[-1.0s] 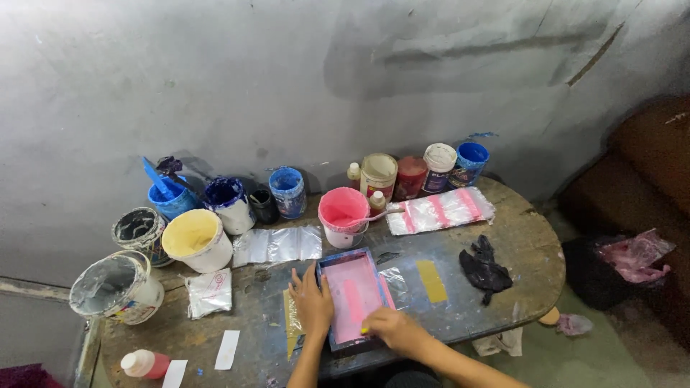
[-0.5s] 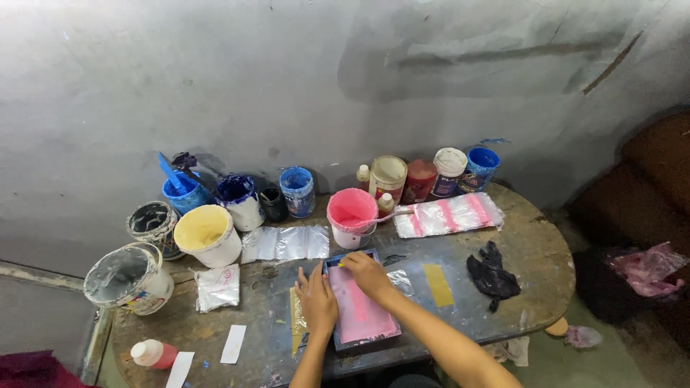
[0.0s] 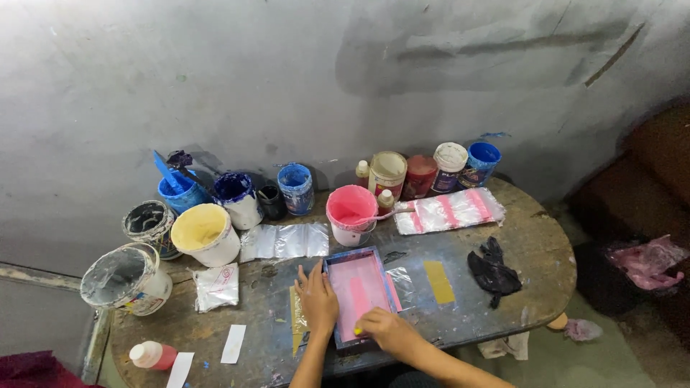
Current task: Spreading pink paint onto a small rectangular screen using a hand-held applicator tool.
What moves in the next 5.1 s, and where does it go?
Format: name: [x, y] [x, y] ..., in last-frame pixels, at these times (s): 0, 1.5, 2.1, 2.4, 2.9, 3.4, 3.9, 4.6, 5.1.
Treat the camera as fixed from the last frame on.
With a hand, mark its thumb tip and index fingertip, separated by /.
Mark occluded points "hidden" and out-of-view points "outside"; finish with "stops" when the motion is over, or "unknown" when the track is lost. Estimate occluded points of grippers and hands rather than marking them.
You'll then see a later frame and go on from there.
yellow squeegee: [358, 331] [362, 285] [375, 331] [374, 333] [347, 352] stops
blue-framed pink printing screen: [360, 295] [360, 301] [361, 299] [360, 300] [358, 297] [360, 298] [362, 299] [375, 288] [369, 290]
left hand: [322, 275]/[322, 262] [327, 275]/[320, 262] [326, 274]/[320, 260] [326, 272]/[316, 263] [317, 321]/[307, 300] [317, 326]/[305, 305] [319, 326]/[307, 306] [318, 327]/[305, 307] [312, 329]/[301, 308]
right hand: [360, 333]/[360, 333] [362, 285]/[360, 286] [374, 331]/[372, 332] [370, 326]/[372, 313] [386, 314]/[396, 311] [392, 313]/[400, 317] [394, 315]/[402, 318] [410, 310]/[413, 308] [405, 313]/[408, 310]

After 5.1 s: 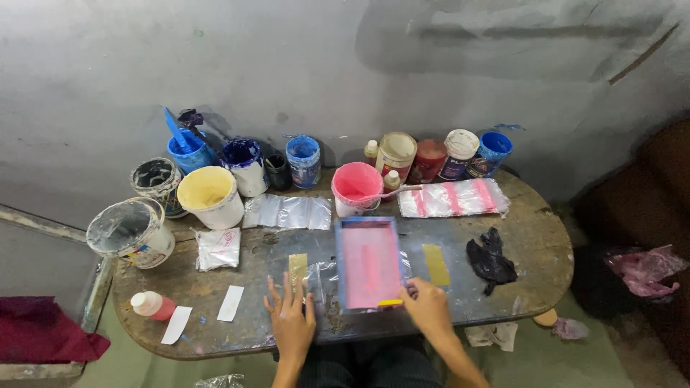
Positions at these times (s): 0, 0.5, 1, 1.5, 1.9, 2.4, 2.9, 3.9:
yellow squeegee: [390, 303] [390, 303] [390, 303] [390, 303] [390, 303] [390, 303] [390, 303] [333, 282]
blue-framed pink printing screen: [369, 264] [321, 285] [322, 285] [329, 285] [329, 285] [329, 285] [329, 285] [335, 287]
clear plastic bag with pink stripes: [404, 266] [404, 266] [404, 266] [404, 266] [379, 269] [385, 271] [389, 271] [403, 269]
left hand: [309, 297]/[300, 277] [288, 301]/[285, 282] [292, 296]/[291, 287] [298, 298]/[293, 288] [299, 298]/[293, 289] [302, 297]/[298, 288] [305, 296]/[299, 281] [341, 329]/[310, 258]
right hand: [401, 291]/[404, 289] [355, 302]/[362, 309] [355, 306]/[365, 314] [360, 292]/[368, 300] [401, 284]/[405, 263] [414, 282]/[412, 259] [423, 282]/[416, 261] [340, 272]/[340, 273]

